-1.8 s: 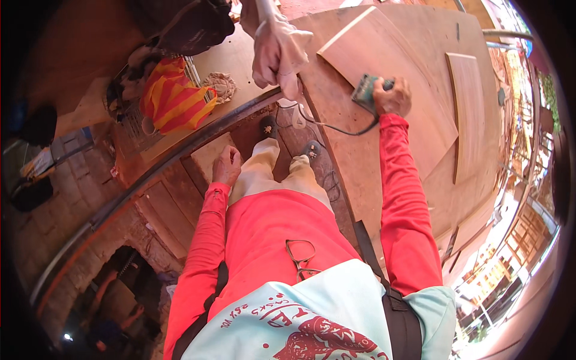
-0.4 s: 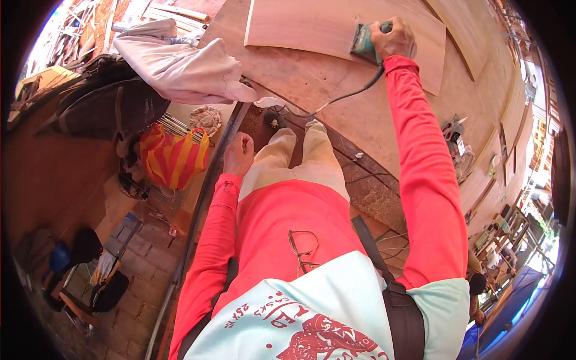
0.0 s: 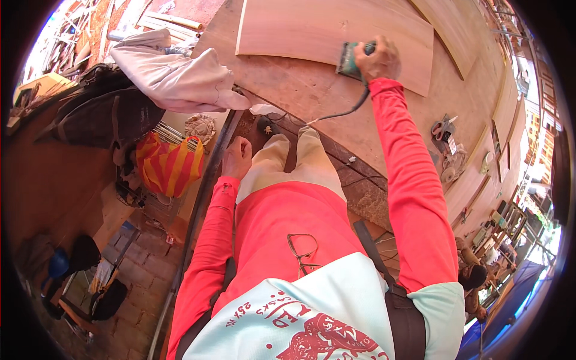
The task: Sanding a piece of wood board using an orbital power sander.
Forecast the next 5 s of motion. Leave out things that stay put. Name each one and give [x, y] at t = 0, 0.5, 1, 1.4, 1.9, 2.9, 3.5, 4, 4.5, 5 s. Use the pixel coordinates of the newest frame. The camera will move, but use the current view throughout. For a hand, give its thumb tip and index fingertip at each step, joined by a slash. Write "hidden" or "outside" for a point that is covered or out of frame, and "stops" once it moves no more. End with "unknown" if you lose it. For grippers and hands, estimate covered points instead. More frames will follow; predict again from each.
green orbital power sander: [354, 59] [362, 57] [358, 38] [321, 43] [391, 62] [348, 51] [371, 54] [404, 64] [410, 61] [402, 49]
left hand: [249, 145]/[246, 144] [246, 144]/[244, 144] [248, 146]/[246, 146] [254, 142]/[252, 142] [266, 131]/[265, 132] [355, 59]/[358, 26] [373, 55]/[390, 41] [407, 61]/[421, 50] [418, 56]/[426, 48] [413, 55]/[423, 43]
right hand: [361, 41]/[374, 40] [369, 39]/[381, 40] [365, 20]/[378, 20] [323, 30]/[336, 25] [401, 48]/[412, 50] [363, 43]/[369, 45] [307, 211]/[302, 214] [295, 207]/[290, 207] [298, 209]/[293, 208] [280, 207]/[274, 208]

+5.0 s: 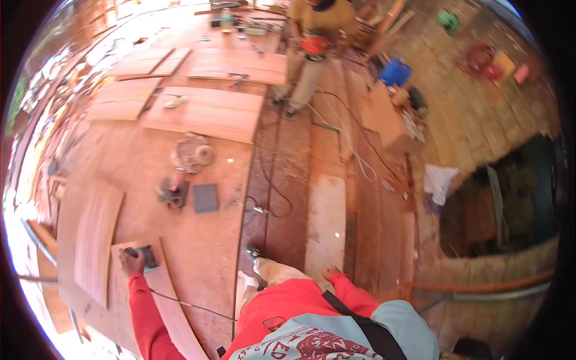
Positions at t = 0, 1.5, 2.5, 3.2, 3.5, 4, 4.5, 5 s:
green orbital power sander: [144, 257] [158, 303] [154, 255] [153, 245] [154, 248] [157, 261] [153, 279] [163, 290]
left hand: [141, 247]/[127, 243] [153, 299]/[141, 304] [153, 254]/[137, 251] [151, 242]/[133, 238] [151, 248]/[134, 245] [154, 262]/[137, 259] [153, 276]/[137, 275] [161, 290]/[144, 289]
right hand: [325, 272]/[328, 275] [313, 268]/[314, 268] [316, 251]/[318, 251] [323, 255]/[325, 256] [319, 253]/[321, 254] [321, 258]/[323, 259] [316, 258]/[318, 258] [316, 259]/[318, 259]

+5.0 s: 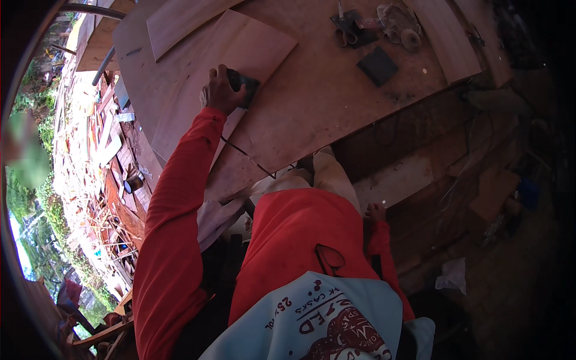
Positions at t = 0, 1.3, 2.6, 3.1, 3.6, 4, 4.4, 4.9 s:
green orbital power sander: [242, 86] [216, 116] [237, 91] [241, 91] [253, 79] [243, 62] [257, 44] [278, 34]
left hand: [240, 84]/[223, 69] [215, 114]/[195, 106] [232, 90]/[212, 78] [240, 90]/[220, 75] [252, 77]/[233, 64] [243, 58]/[224, 46] [258, 41]/[238, 28] [274, 30]/[255, 15]
right hand: [368, 202]/[368, 203] [375, 200]/[375, 202] [372, 197]/[371, 198] [376, 194]/[375, 196] [378, 183]/[377, 185] [382, 184]/[382, 186] [380, 188]/[380, 189] [380, 190]/[379, 191]

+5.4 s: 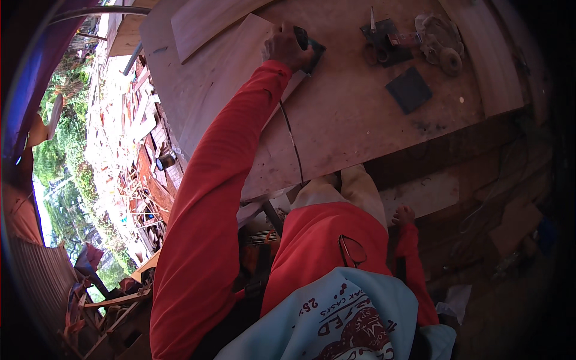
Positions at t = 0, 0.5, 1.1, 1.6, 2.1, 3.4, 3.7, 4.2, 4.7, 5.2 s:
green orbital power sander: [309, 50] [310, 55] [258, 92] [270, 102] [280, 86] [263, 103] [240, 134] [222, 167] [226, 157] [235, 144]
left hand: [308, 46]/[288, 29] [307, 53]/[289, 35] [257, 89]/[235, 78] [269, 100]/[249, 88] [279, 86]/[259, 72] [264, 100]/[243, 91] [240, 134]/[220, 130] [219, 165]/[202, 168] [226, 158]/[205, 157] [235, 145]/[214, 142]
right hand: [398, 206]/[398, 207] [396, 211]/[395, 212] [399, 195]/[398, 195] [393, 204]/[393, 205] [391, 208]/[393, 207] [402, 184]/[403, 184] [400, 180]/[401, 182] [298, 112]/[285, 89] [293, 113]/[274, 88] [296, 117]/[278, 95]

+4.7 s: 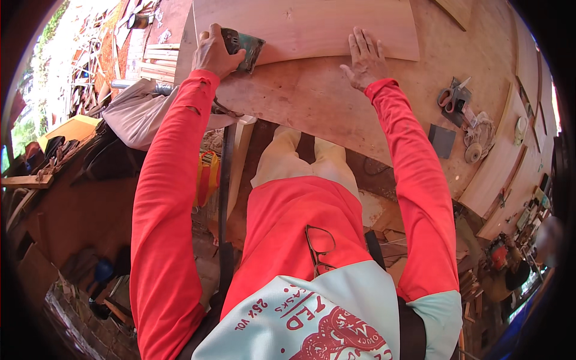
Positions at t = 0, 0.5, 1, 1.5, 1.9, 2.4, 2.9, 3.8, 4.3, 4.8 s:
green orbital power sander: [243, 49] [269, 44] [312, 40] [360, 40] [407, 40] [366, 35] [273, 36] [203, 14] [203, 18] [202, 24]
left hand: [241, 50]/[219, 32] [269, 45]/[250, 24] [311, 43]/[298, 16] [357, 43]/[358, 13] [406, 40]/[408, 12] [363, 35]/[358, 5] [272, 36]/[254, 13] [202, 10]/[178, 4] [200, 16]/[177, 10] [202, 22]/[179, 15]
right hand: [342, 66]/[352, 34] [342, 72]/[347, 42] [360, 79]/[364, 52] [376, 128]/[389, 117] [386, 148]/[395, 141] [383, 130]/[392, 121] [350, 116]/[357, 102] [307, 12]/outside [257, 33]/[262, 4] [248, 49]/[245, 23]

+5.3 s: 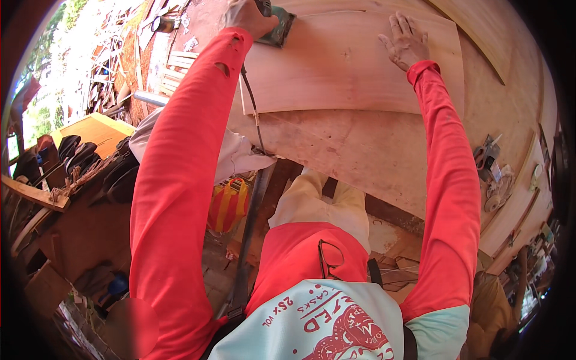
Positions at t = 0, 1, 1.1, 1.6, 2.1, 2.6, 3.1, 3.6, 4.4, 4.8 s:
green orbital power sander: [275, 23] [373, 21] [374, 21] [364, 43] [366, 77] [372, 68] [359, 67] [336, 77] [387, 72] [445, 92]
wide pinkish wooden board: [353, 61] [353, 61] [353, 61] [354, 74] [344, 100] [345, 98] [346, 99] [349, 102] [347, 95] [347, 95]
left hand: [275, 18]/[252, 4] [374, 19]/outside [374, 19]/outside [363, 46]/[347, 16] [360, 83]/[351, 50] [367, 71]/[358, 38] [355, 70]/[344, 39] [331, 88]/[317, 55] [382, 81]/[373, 49] [435, 109]/[431, 77]
right hand: [381, 38]/[392, 17] [404, 41]/[406, 21] [405, 42]/[406, 20] [415, 57]/[425, 35] [407, 106]/[408, 78] [410, 106]/[417, 81] [407, 109]/[422, 82] [405, 119]/[415, 87] [415, 116]/[423, 95] [446, 100]/[452, 84]

